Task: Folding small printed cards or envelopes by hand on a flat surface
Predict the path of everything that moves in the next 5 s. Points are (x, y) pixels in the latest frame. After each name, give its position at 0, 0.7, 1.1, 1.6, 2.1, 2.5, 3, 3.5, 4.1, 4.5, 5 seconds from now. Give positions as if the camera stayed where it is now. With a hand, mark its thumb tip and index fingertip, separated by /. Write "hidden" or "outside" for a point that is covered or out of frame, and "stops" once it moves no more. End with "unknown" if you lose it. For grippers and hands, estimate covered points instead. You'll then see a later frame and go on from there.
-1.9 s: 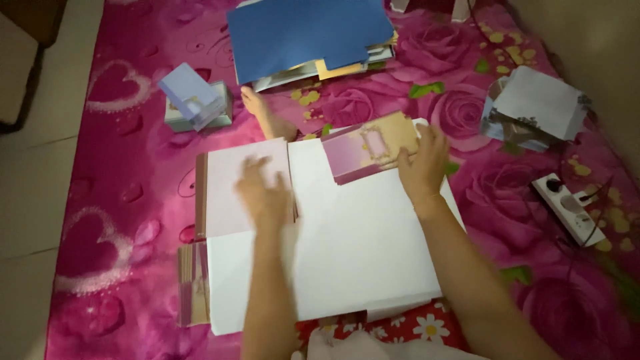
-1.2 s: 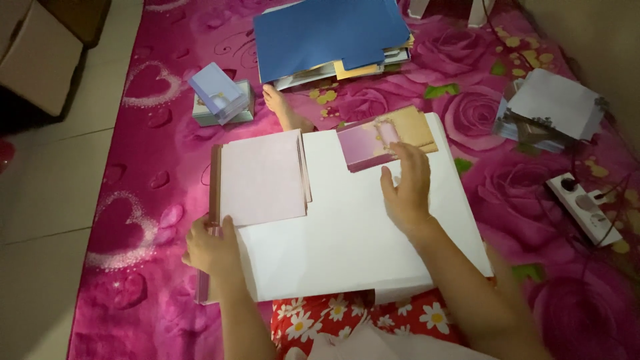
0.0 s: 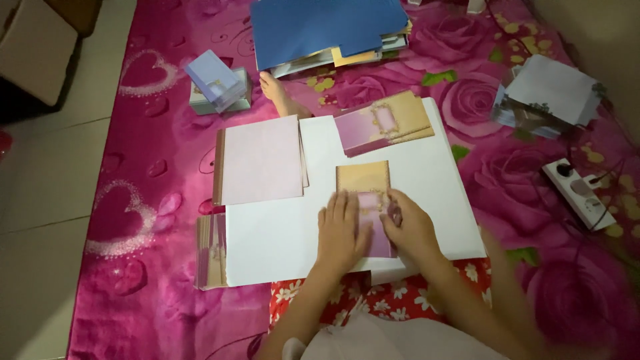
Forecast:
right hand: (383, 219)/(388, 194) (384, 240)/(379, 215) (369, 185)/(369, 165) (368, 187)/(365, 167) (372, 220)/(370, 196) (379, 240)/(377, 213) (373, 225)/(373, 201) (367, 198)/(367, 177) (368, 196)/(369, 175) (372, 194)/(372, 173) (371, 223)/(373, 200)

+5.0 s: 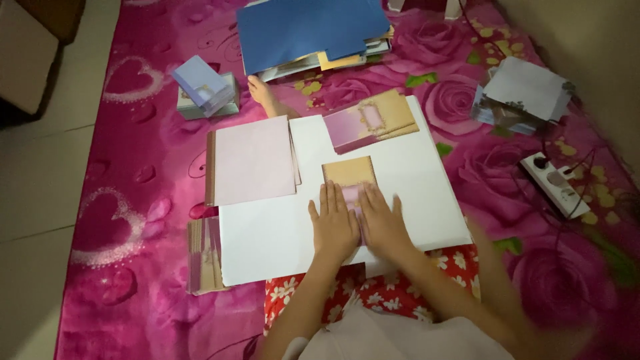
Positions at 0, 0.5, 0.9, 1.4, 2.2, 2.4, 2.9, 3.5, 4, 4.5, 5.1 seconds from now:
left hand: (352, 211)/(337, 188) (352, 210)/(339, 187) (351, 209)/(337, 186) (352, 209)/(339, 185) (359, 226)/(344, 202) (351, 187)/(336, 164) (356, 200)/(337, 179) (353, 194)/(337, 170) (356, 213)/(341, 187) (361, 228)/(349, 200) (356, 217)/(343, 192)
right hand: (360, 213)/(360, 191) (370, 227)/(368, 203) (359, 199)/(358, 180) (356, 184)/(356, 163) (364, 212)/(363, 190) stops

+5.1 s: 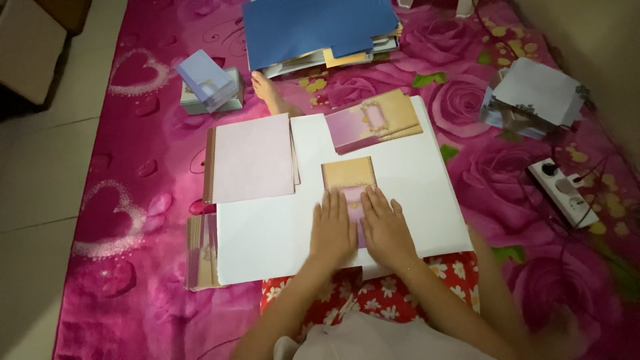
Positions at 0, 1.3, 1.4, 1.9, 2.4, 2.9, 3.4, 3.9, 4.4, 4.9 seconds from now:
left hand: (354, 222)/(341, 196) (352, 190)/(337, 169) (352, 185)/(336, 164) (350, 188)/(333, 167) (353, 202)/(337, 178) (358, 232)/(344, 205) (358, 236)/(346, 208) (357, 225)/(343, 199) (357, 211)/(343, 186) (351, 196)/(337, 171)

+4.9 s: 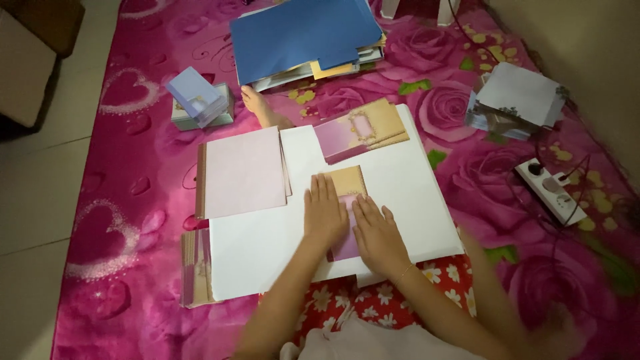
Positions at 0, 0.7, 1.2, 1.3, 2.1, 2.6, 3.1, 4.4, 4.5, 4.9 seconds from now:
purple and gold folded card: (343, 212) (343, 210) (343, 211) (343, 210) (344, 219) (328, 229) (363, 227) (352, 128) stops
left hand: (343, 203)/(328, 179) (351, 240)/(337, 213) (348, 215)/(332, 192) (351, 240)/(337, 214) (361, 278)/(339, 240) (341, 281)/(340, 268) (344, 268)/(342, 266) (238, 176)/(195, 174) (225, 200)/(175, 203) (213, 213)/(193, 215)
right hand: (354, 225)/(354, 203) (354, 225)/(353, 202) (356, 225)/(353, 203) (356, 225)/(354, 202) (367, 228)/(359, 207) (369, 231)/(362, 219) (382, 202)/(386, 180) (372, 138)/(376, 121) (366, 142)/(369, 128) (340, 185)/(336, 174)

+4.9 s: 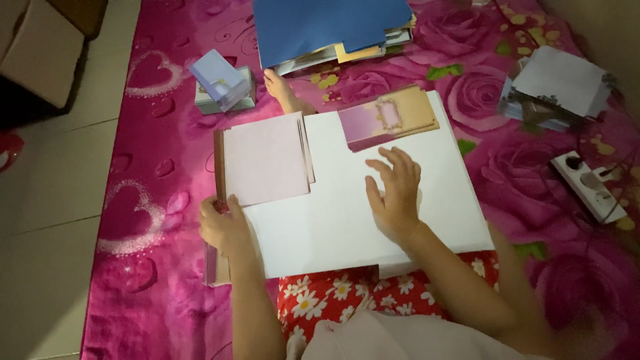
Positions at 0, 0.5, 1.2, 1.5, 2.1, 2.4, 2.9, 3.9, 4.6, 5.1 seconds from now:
purple and gold folded card: (217, 255) (218, 256) (364, 195) (367, 198) stops
left hand: (235, 198)/(216, 199) (228, 193)/(217, 197) (382, 233)/(367, 204) (368, 210)/(353, 185) stops
right hand: (368, 175)/(365, 163) (371, 188)/(367, 179) (387, 204)/(392, 179) (382, 213)/(379, 193) (377, 231)/(378, 207) (371, 180)/(373, 159) (369, 182)/(371, 160) (379, 233)/(380, 208) (370, 203)/(372, 182) (377, 229)/(378, 204)

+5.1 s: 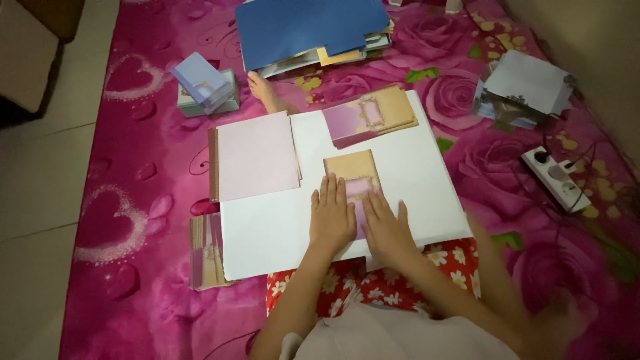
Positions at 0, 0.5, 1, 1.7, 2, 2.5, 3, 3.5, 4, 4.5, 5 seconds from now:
right hand: (365, 221)/(366, 198) (366, 222)/(368, 199) (363, 212)/(363, 188) (369, 225)/(369, 200) (358, 174)/(360, 154) (360, 195)/(363, 175) (367, 218)/(367, 194) (372, 225)/(372, 200) (365, 221)/(366, 196) (364, 194)/(367, 175) (369, 210)/(369, 187)

